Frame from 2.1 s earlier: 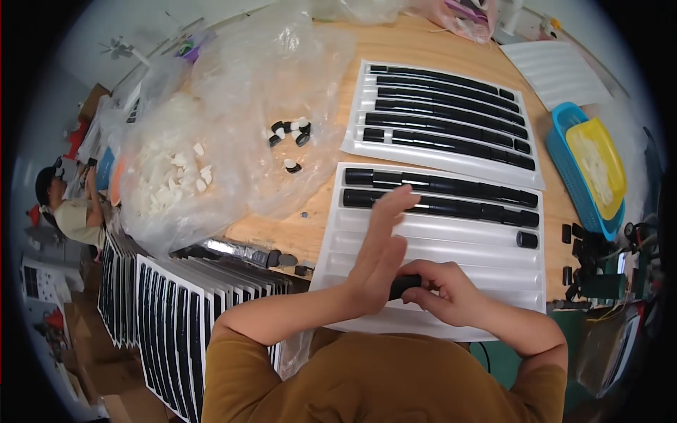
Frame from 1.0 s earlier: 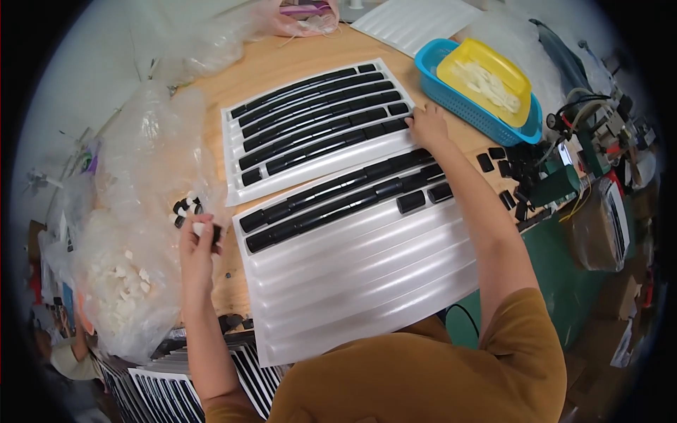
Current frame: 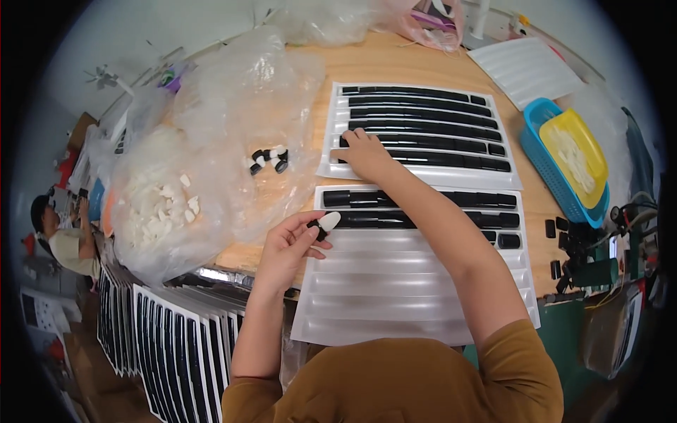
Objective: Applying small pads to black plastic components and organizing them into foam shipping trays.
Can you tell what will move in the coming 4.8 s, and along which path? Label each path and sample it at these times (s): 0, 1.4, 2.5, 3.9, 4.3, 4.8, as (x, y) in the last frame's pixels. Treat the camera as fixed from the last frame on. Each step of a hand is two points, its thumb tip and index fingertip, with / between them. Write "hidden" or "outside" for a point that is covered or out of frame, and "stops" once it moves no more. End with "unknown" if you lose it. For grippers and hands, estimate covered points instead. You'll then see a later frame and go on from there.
black plastic cap: (345, 154) (369, 252) (379, 261) hidden hidden (463, 239)
black base with white pad: (324, 224) (345, 254) (361, 268) hidden hidden hidden
black plastic cap: (378, 156) (378, 156) (378, 156) (378, 156) (372, 162) (371, 237)
black base with white pad: hidden hidden hidden (309, 221) (305, 225) (347, 239)
left hand: (318, 231)/(322, 216) (353, 266)/(354, 241) (327, 188)/(339, 175) (307, 229)/(302, 210) (299, 236)/(292, 216) (340, 251)/(338, 226)
right hand: (351, 156)/(341, 155) (373, 260)/(364, 245) (380, 267)/(373, 257) (387, 158)/(388, 143) (380, 171)/(378, 157) (382, 238)/(371, 228)

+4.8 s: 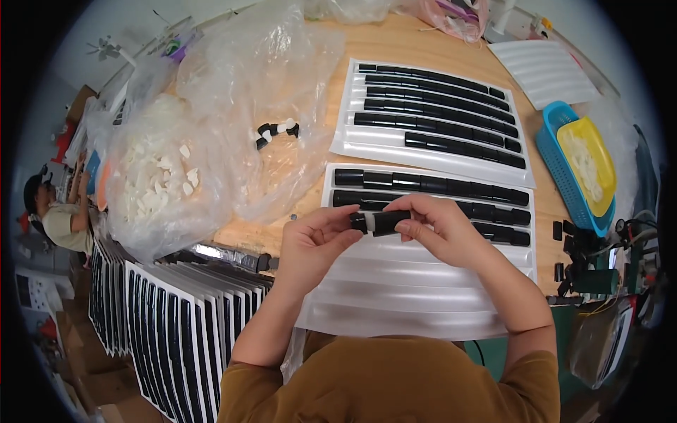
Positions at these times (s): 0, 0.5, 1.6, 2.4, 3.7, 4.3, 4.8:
black plastic cap: (390, 222) (386, 236) (451, 224) (458, 232) stops
black base with white pad: (362, 222) (362, 237) (438, 223) (448, 231) stops
black plastic cap: (416, 140) (416, 140) (416, 140) (416, 140) (400, 227) (388, 245) (374, 266)
black base with white pad: hidden hidden hidden (303, 147) (378, 226) (364, 247) (360, 266)
left hand: (355, 235)/(354, 207) (362, 251)/(366, 223) (290, 132)/(294, 123) (298, 150)/(296, 143) (373, 237)/(378, 213) (363, 228)/(371, 208) (368, 204)/(380, 195)
right hand: (402, 225)/(391, 213) (394, 240)/(384, 227) (450, 230)/(453, 217) (480, 203)/(478, 202) (409, 234)/(399, 219) (395, 255)/(385, 240) (375, 271)/(366, 256)

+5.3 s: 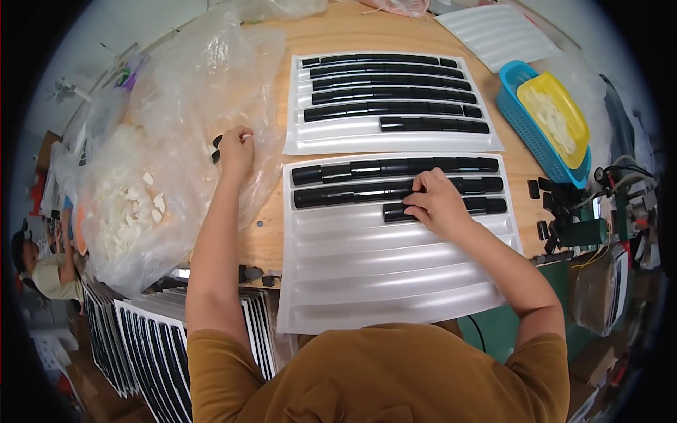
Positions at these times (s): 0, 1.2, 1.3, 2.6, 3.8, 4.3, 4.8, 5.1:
black plastic cap: (391, 125) (379, 148) (378, 153) (363, 238) (373, 214) stops
black base with white pad: hidden (302, 211) (305, 212) (343, 245) (359, 216) stops
black base with white pad: hidden hidden hidden hidden (205, 153) (268, 191) (279, 203) (295, 201)
left hand: (250, 138)/(246, 133) (305, 224)/(310, 198) (309, 225)/(315, 198) (333, 232)/(336, 209) (211, 149)/(209, 147) (262, 197)/(260, 183) (274, 211)/(271, 194) (283, 211)/(282, 193)
right hand: (410, 214)/(409, 201) (387, 144)/(375, 131) (386, 149)/(375, 135) (367, 248)/(359, 235) (374, 211)/(362, 205) (402, 132)/(395, 117) (422, 130)/(417, 115) (414, 134)/(413, 123)

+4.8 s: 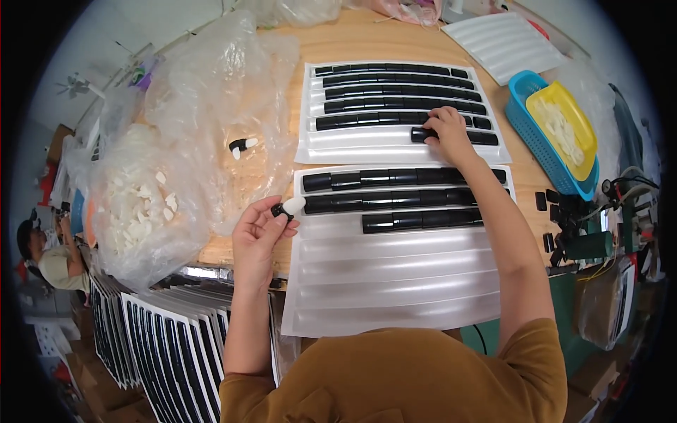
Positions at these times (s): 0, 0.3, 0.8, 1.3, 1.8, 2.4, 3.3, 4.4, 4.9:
black plastic cap: (423, 134) (417, 135) (352, 225) (350, 231) (335, 267) (349, 225) (354, 224) stops
black base with white pad: (288, 208) (304, 206) (335, 228) (334, 233) (327, 270) (338, 226) stops
black plastic cap: (439, 135) (439, 135) (439, 135) (439, 135) (439, 135) (439, 135) (439, 131) (343, 233) (323, 278)
black base with white pad: (245, 144) (245, 144) (245, 144) (245, 144) (245, 144) (246, 159) (247, 184) (323, 237) (308, 282)
left hand: (282, 216)/(279, 199) (291, 216)/(291, 198) (327, 238)/(328, 213) (329, 246)/(334, 221) (297, 219)/(319, 188) (254, 155)/(258, 147) (248, 185)/(247, 170) (328, 246)/(327, 221) (274, 216)/(298, 190)
right hand: (430, 139)/(426, 124) (423, 143)/(421, 132) (363, 226)/(351, 217) (356, 235)/(342, 221) (335, 273)/(322, 261) (355, 228)/(354, 216) (445, 138)/(444, 123) (354, 235)/(344, 223) (331, 282)/(320, 273)

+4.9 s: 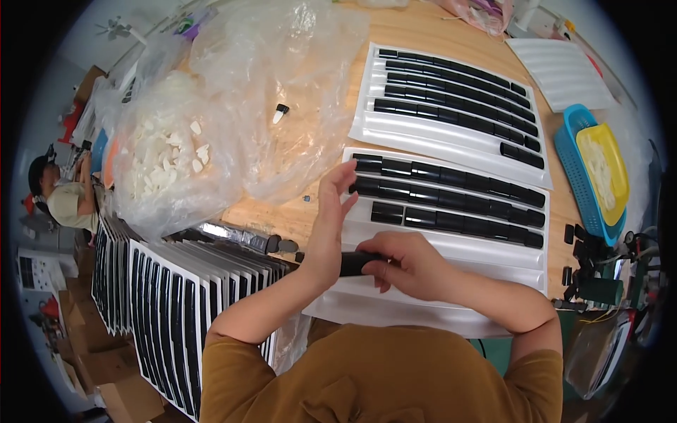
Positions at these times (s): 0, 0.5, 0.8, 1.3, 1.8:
black plastic cap: (363, 263) (353, 203) (358, 209) (370, 206) (370, 206)
black base with white pad: (345, 264) (339, 199) (345, 208) (355, 203) (355, 203)
black base with white pad: (280, 113) (280, 113) (284, 108) (259, 117) (327, 154)
left hand: (330, 189)/(354, 166) (264, 126)/(270, 122) (279, 114)/(284, 102) (260, 118)/(256, 109) (323, 159)/(320, 146)
right hand: (368, 269)/(359, 257) (358, 209)/(355, 195) (372, 209)/(346, 199) (459, 148)/(458, 138) (510, 157)/(507, 144)

